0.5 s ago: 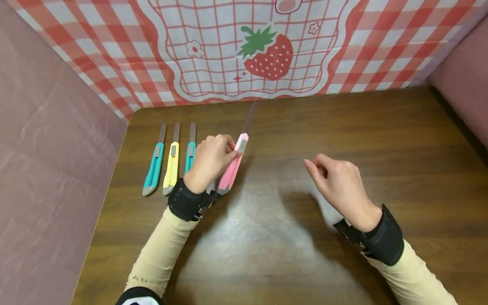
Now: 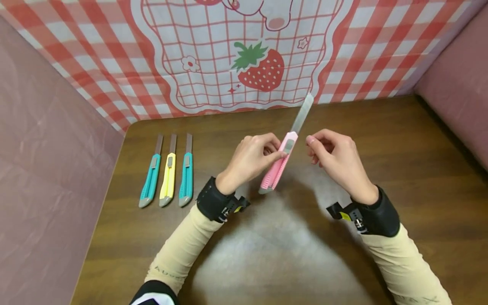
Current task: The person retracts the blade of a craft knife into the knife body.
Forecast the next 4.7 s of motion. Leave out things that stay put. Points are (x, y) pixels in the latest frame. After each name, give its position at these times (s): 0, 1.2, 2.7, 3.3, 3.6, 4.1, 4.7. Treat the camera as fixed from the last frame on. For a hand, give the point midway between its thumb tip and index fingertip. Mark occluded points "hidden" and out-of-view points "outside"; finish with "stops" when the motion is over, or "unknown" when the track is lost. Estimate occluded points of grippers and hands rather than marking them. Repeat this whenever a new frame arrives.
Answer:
pink craft knife: (281, 158) (327, 142) (323, 147) (324, 142) stops
left hand: (287, 152) (314, 170) (317, 178) (316, 172) stops
right hand: (311, 144) (337, 127) (328, 133) (329, 128) (328, 132) (326, 133) (325, 133)

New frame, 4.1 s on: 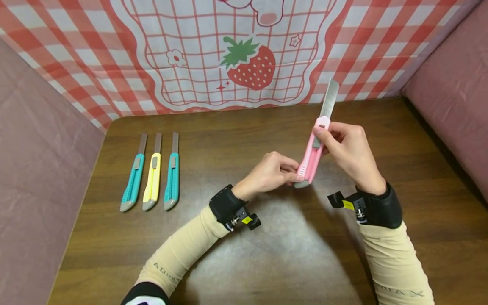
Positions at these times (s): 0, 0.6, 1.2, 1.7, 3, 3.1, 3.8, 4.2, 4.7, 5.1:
pink craft knife: (314, 146) (314, 145) (313, 142) (313, 141) (313, 137) (313, 136) (313, 134) stops
left hand: (307, 176) (307, 175) (307, 171) (305, 171) (306, 168) (307, 168) (306, 162) stops

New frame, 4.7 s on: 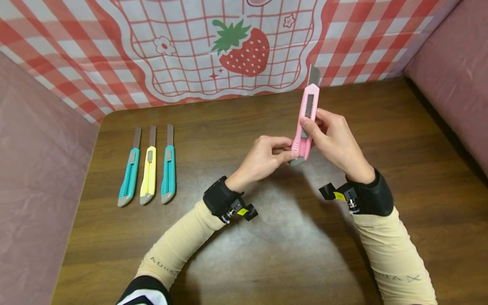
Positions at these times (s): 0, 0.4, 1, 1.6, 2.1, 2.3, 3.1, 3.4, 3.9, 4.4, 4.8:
pink craft knife: (307, 119) (309, 118) (316, 115) (318, 112) (314, 111) (315, 109) (313, 110) (314, 110) (312, 109) (310, 106) (306, 104)
left hand: (303, 151) (302, 152) (306, 155) (305, 152) (304, 150) (305, 148) (305, 150) (304, 149) (302, 147) (300, 144) (298, 141)

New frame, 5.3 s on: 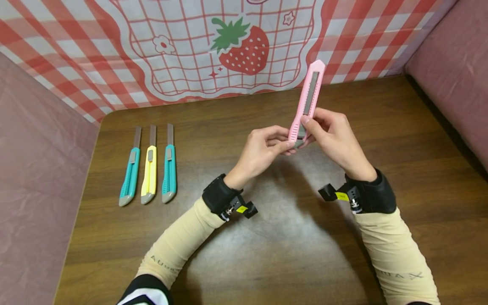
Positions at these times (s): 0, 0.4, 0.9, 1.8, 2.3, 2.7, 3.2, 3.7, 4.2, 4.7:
pink craft knife: (307, 103) (307, 105) (307, 107) (302, 108) (311, 108) (314, 126) (318, 135) stops
left hand: (298, 140) (298, 141) (298, 141) (298, 142) (298, 144) (296, 144) (294, 143) (292, 143) (290, 141) (216, 125)
right hand: (304, 122) (303, 123) (302, 125) (303, 121) (314, 117) (319, 130) (325, 139) stops

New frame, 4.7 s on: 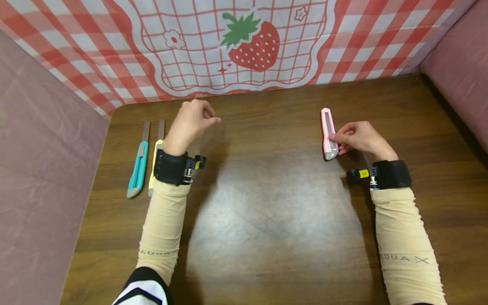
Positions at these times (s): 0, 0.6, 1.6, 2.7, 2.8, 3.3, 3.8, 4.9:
pink craft knife: (329, 134) (326, 112) stops
teal craft knife: (177, 163) (177, 162) (182, 154) (264, 154) (266, 155) (281, 150) (300, 137) (303, 142)
left hand: (224, 121) (185, 142) (190, 147) (275, 138) (278, 141) (285, 159) (290, 172) (296, 179)
right hand: (338, 139) (338, 135) (345, 129) (283, 142) (281, 145) (291, 139) (310, 122) (308, 131)

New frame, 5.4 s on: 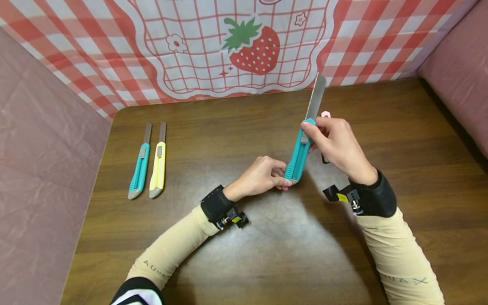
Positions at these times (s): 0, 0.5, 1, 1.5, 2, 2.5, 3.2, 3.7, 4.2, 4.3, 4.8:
left hand: (296, 181) (295, 179) (297, 178) (298, 178) (296, 174) (296, 177) (296, 173) stops

